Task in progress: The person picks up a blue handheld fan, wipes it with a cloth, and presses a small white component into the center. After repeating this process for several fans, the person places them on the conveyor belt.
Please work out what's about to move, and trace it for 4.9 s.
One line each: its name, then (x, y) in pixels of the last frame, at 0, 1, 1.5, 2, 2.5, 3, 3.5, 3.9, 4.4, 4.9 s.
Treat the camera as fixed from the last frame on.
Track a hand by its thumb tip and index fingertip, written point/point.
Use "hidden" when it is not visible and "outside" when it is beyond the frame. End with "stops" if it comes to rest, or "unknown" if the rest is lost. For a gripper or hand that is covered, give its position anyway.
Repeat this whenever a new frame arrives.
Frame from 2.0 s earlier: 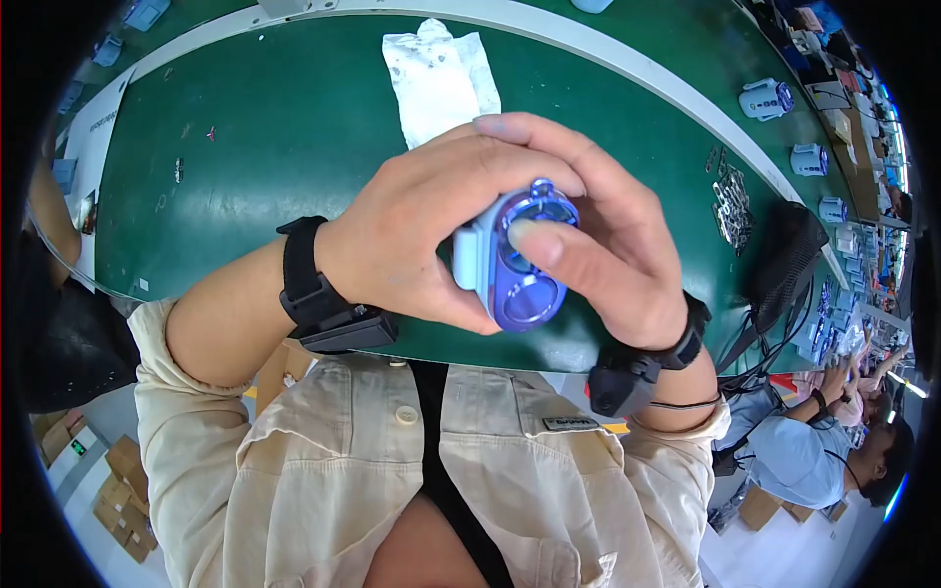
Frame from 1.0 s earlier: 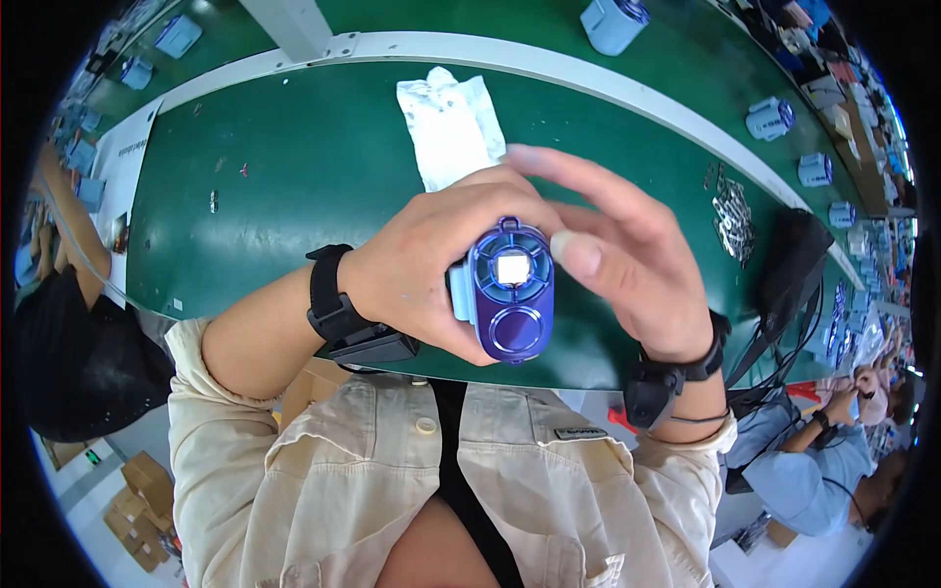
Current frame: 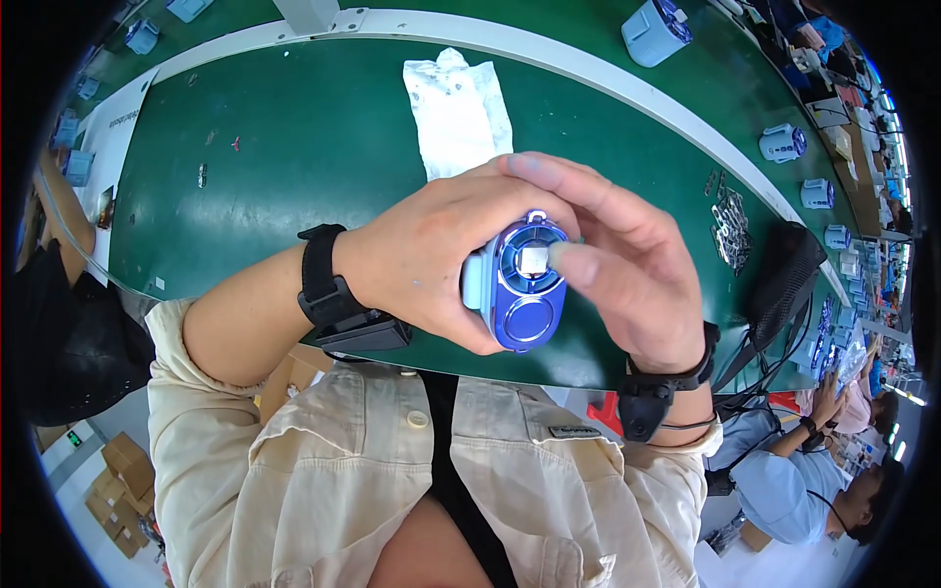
blue handheld fan: (519, 282) (501, 214) outside (685, 44) (685, 44) (633, 43) (662, 22) (667, 3) stops
blue handheld fan: (656, 31) (656, 31) (656, 31) (708, 69) (521, 229) (498, 144) (508, 165) (510, 188) (529, 220) (514, 203)
left hand: (511, 324)/(562, 242) (518, 293)/(469, 57) (516, 209)/(429, 38) (516, 199)/(442, 43) (514, 298)/(548, 135) (522, 206)/(484, 97) (512, 220)/(514, 100) (515, 213)/(520, 106) (534, 241)/(553, 143) (499, 194)/(532, 127)
right hand: (551, 275)/(523, 163) (502, 285)/(493, 108) outside (697, 64)/(731, 58) (571, 231)/(551, 134) (622, 48)/(672, 47) (661, 38)/(683, 1) (658, 125)/(662, 83) (589, 243)/(604, 210) (578, 208)/(591, 183)

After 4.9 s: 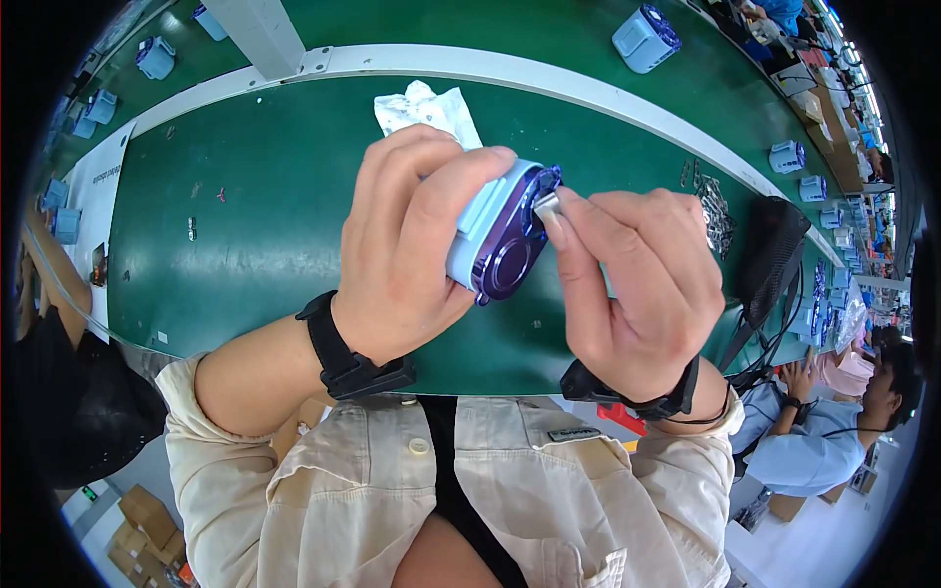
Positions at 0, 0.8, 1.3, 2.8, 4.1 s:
blue handheld fan: (500, 229) (486, 216) (475, 210) (493, 283) (497, 252)
left hand: (485, 222)/(509, 156) (470, 209)/(489, 145) (494, 222)/(477, 144) (537, 340)/(502, 217) (544, 301)/(501, 178)
right hand: (561, 227)/(570, 202) (549, 219)/(560, 181) (545, 220)/(559, 176) (501, 274)/(448, 188) (513, 218)/(471, 171)

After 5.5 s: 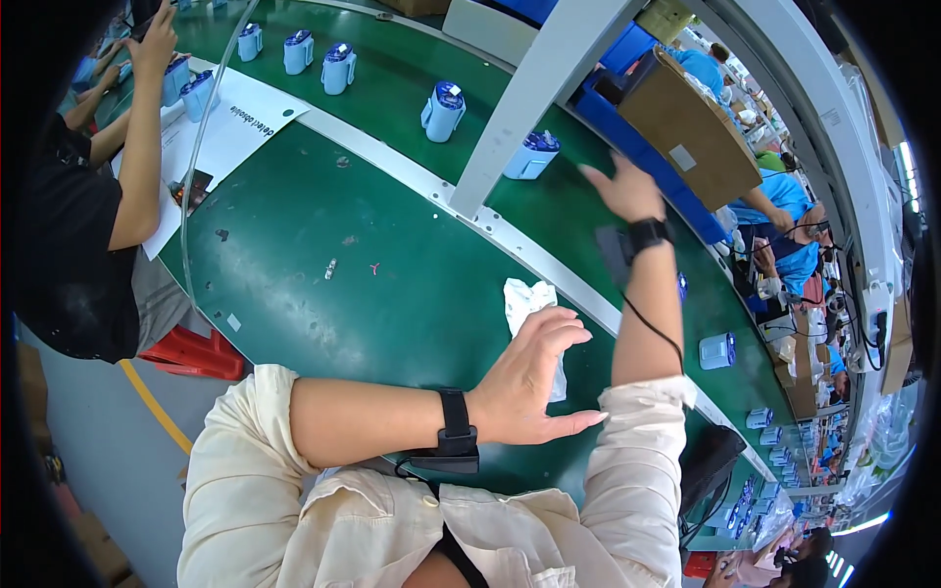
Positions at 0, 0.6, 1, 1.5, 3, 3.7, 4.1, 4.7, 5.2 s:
blue handheld fan: (531, 154) (601, 332) (585, 425) (587, 426) (588, 456) (577, 443) (587, 441) (590, 462) (585, 456)
right hand: (584, 172)/(613, 153) (610, 373)/(592, 239) (622, 472)/(654, 424) (606, 441)/(618, 436) (614, 459)/(626, 442) (612, 473)/(621, 459) (611, 464)/(621, 457) (616, 470)/(628, 453) (603, 483)/(619, 466)

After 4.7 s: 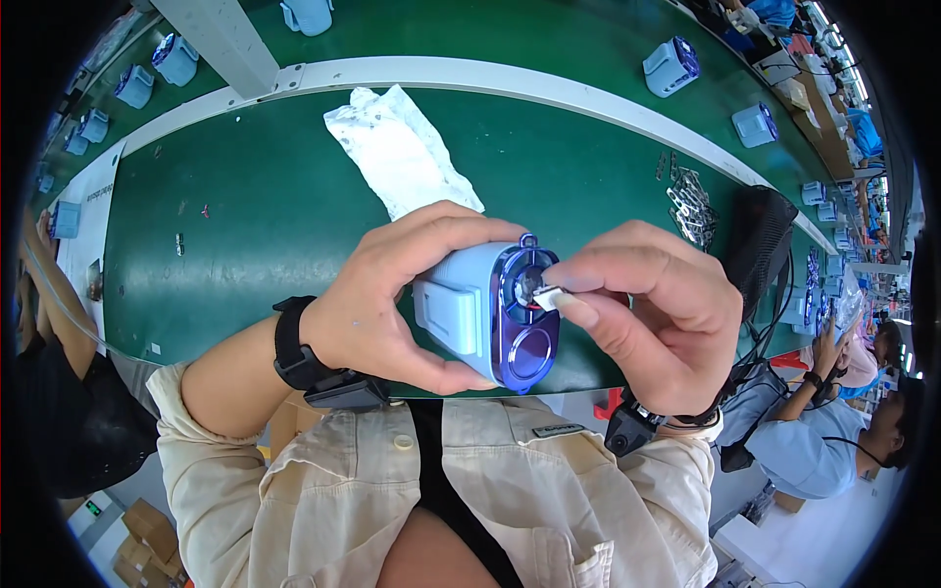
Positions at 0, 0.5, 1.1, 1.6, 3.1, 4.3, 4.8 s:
blue handheld fan: (490, 313) (485, 301) (491, 332) (485, 300) (475, 279) (488, 316) (479, 287)
left hand: (482, 367)/(519, 235) (483, 360)/(512, 232) (468, 398)/(526, 267) (481, 368)/(512, 235) (476, 323)/(502, 211) (474, 358)/(502, 252) (498, 327)/(485, 209)
right hand: (566, 306)/(564, 272) (558, 332)/(572, 296) (553, 326)/(551, 293) (537, 296)/(537, 259) (542, 287)/(529, 245) (506, 307)/(436, 262) (492, 248)/(426, 199)

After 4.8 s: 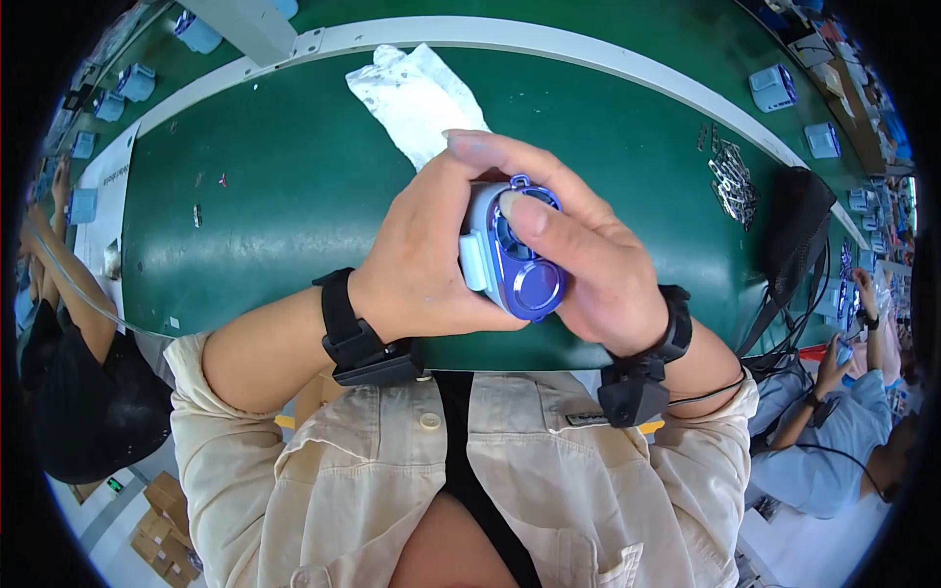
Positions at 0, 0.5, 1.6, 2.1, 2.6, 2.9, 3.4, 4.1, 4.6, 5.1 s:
blue handheld fan: (513, 250) (459, 254) (473, 230) (471, 237) (477, 235) (474, 231) (483, 258) (486, 265) (485, 273) (470, 273)
right hand: (529, 204)/(456, 154) (552, 185)/(456, 141) (555, 224)/(538, 182) (557, 210)/(541, 179) (558, 207)/(544, 183) (537, 236)/(527, 191) (516, 223)/(474, 147) (512, 235)/(467, 144) (517, 276)/(458, 194) (529, 242)/(471, 172)

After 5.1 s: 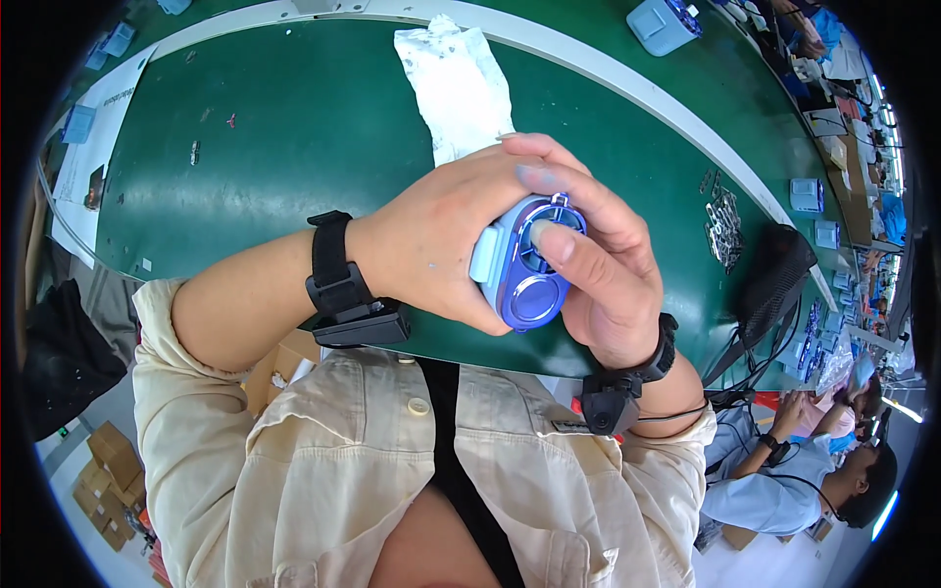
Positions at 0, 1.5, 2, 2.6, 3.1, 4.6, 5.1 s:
blue handheld fan: (526, 263) outside stops
blue handheld fan: (663, 24) (707, 65) (544, 251) (544, 222) (548, 217) (545, 264) (565, 272)
left hand: (512, 305)/(567, 204) (536, 228)/(511, 71) (517, 331)/(594, 137) (531, 260)/(557, 125) (529, 262)/(565, 137) (527, 284)/(564, 180) (524, 286)/(567, 195)
right hand: (557, 246)/(512, 167) (708, 62)/(748, 63) (573, 268)/(582, 121) (587, 222)/(598, 195) (584, 221)/(600, 181) (594, 277)/(582, 187) (573, 267)/(549, 175)

